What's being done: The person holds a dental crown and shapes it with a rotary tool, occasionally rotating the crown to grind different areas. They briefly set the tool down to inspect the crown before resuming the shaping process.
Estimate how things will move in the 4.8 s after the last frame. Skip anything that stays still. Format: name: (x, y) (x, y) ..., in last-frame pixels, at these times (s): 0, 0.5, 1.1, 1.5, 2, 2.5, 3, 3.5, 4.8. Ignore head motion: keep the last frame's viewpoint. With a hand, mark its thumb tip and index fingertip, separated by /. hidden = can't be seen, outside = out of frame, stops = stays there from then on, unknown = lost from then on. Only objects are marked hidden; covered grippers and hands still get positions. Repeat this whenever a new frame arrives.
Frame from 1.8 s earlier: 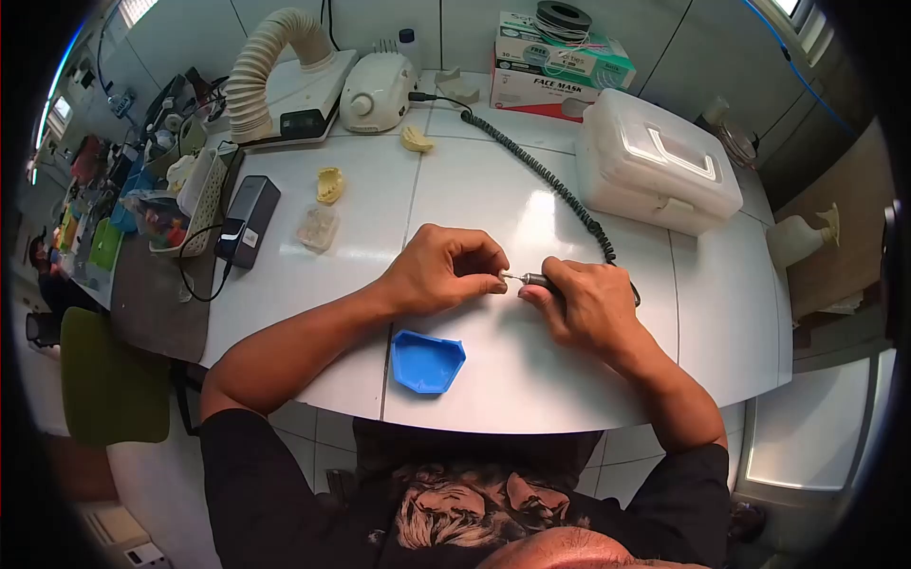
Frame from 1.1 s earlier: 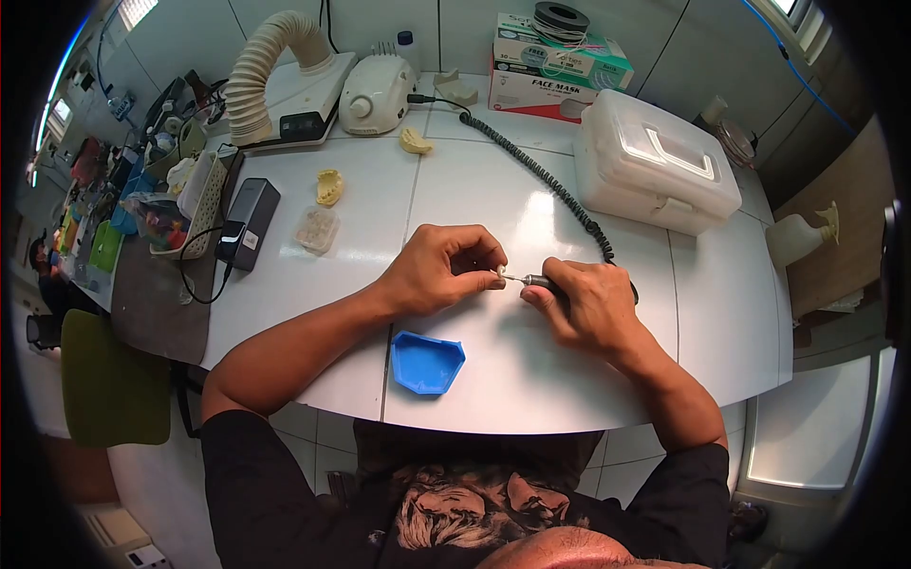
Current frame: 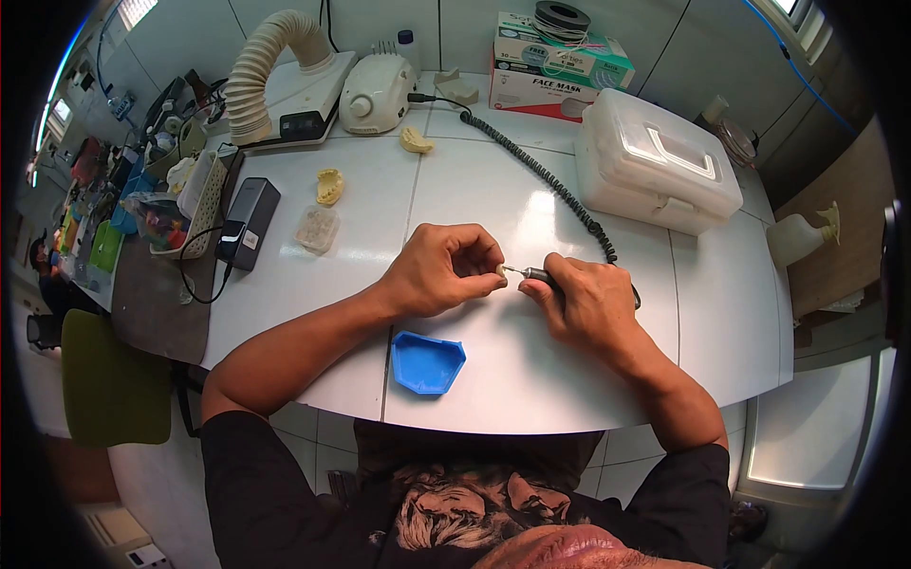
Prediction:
rotary handpiece with coiled cord: (551, 279) (551, 280) (550, 280) (557, 276) (560, 272) (562, 270) (570, 262) (572, 267) (554, 277)
left hand: (496, 284)/(494, 268) (496, 284)/(493, 267) (498, 282)/(494, 265) (499, 271)/(501, 245) (499, 270)/(504, 246) (497, 273)/(504, 249) (494, 269)/(502, 251) (498, 280)/(496, 262) (500, 278)/(501, 264)
right hand: (523, 286)/(560, 287) (522, 286)/(559, 288) (523, 284)/(558, 287) (530, 281)/(565, 286) (534, 275)/(566, 282) (535, 273)/(566, 277) (543, 264)/(571, 270) (544, 269)/(572, 274) (527, 283)/(561, 285)

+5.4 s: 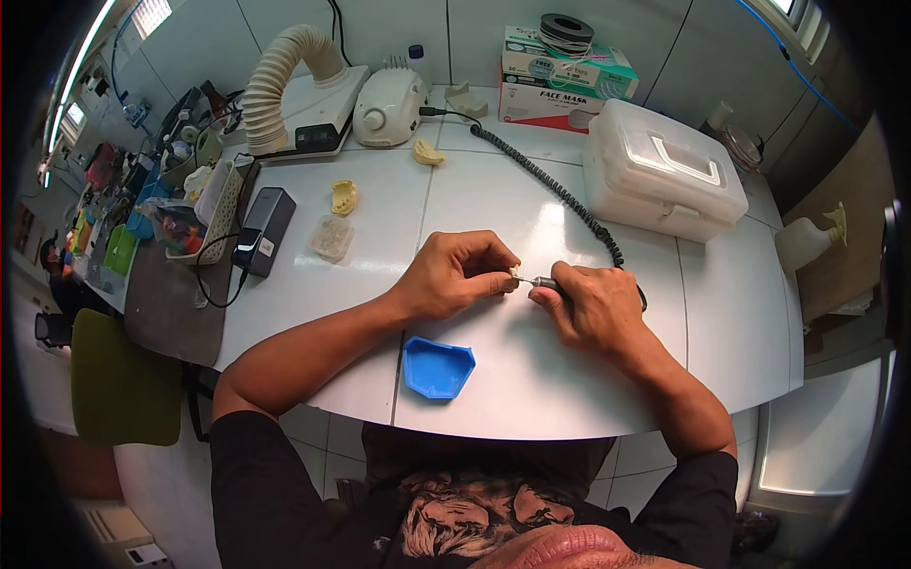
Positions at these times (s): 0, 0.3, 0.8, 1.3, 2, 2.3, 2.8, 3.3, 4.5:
small ivory dental crown: (514, 272) (515, 276) (514, 277) (514, 277) (480, 222) (478, 221) hidden hidden (523, 195)
rotary handpiece with coiled cord: (558, 286) (560, 286) (559, 286) (559, 286) (596, 257) (595, 257) (596, 252) (593, 250) (584, 232)
left hand: (508, 282)/(512, 270) (509, 285)/(513, 274) (510, 288)/(513, 276) (510, 289)/(512, 277) (482, 228)/(493, 215) (472, 226)/(474, 211) (507, 227)/(512, 220) (518, 224)/(526, 215) (522, 209)/(527, 190)
right hand: (532, 293)/(567, 296) (535, 290)/(568, 295) (535, 290)/(568, 294) (534, 291)/(568, 296) (575, 256)/(600, 274) (575, 258)/(600, 274) (576, 248)/(601, 270) (573, 247)/(601, 266) (563, 229)/(592, 250)

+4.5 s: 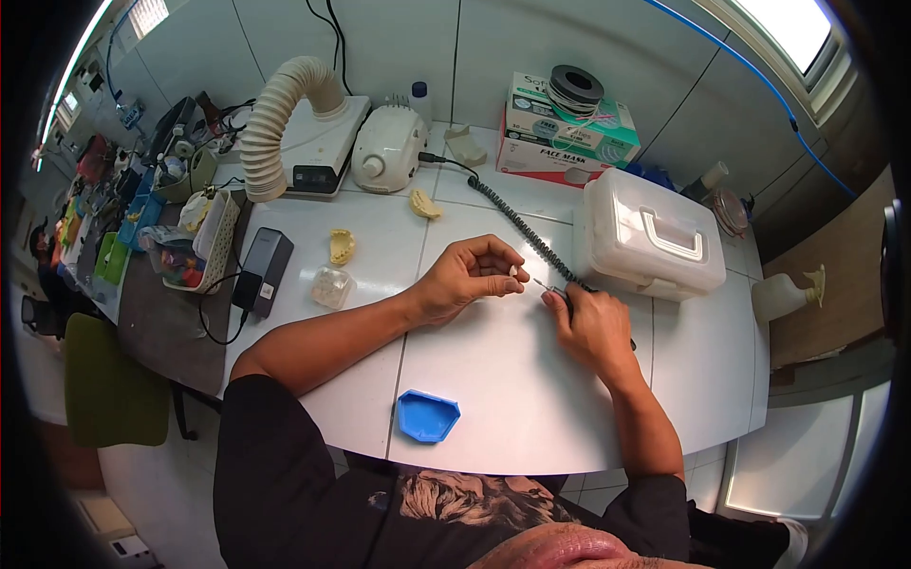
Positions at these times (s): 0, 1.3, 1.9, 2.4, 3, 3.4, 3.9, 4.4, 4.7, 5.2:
small ivory dental crown: (514, 270) (517, 288) (517, 294) stops
rotary handpiece with coiled cord: (567, 299) (569, 304) (559, 309) (557, 309) stops
left hand: (512, 285)/(518, 264) (508, 295)/(518, 283) (509, 304)/(519, 291) (511, 302)/(515, 292) stops
right hand: (548, 296)/(572, 314) (547, 300)/(571, 309) (538, 308)/(564, 316) (537, 308)/(563, 317) (533, 310)/(558, 317) stops

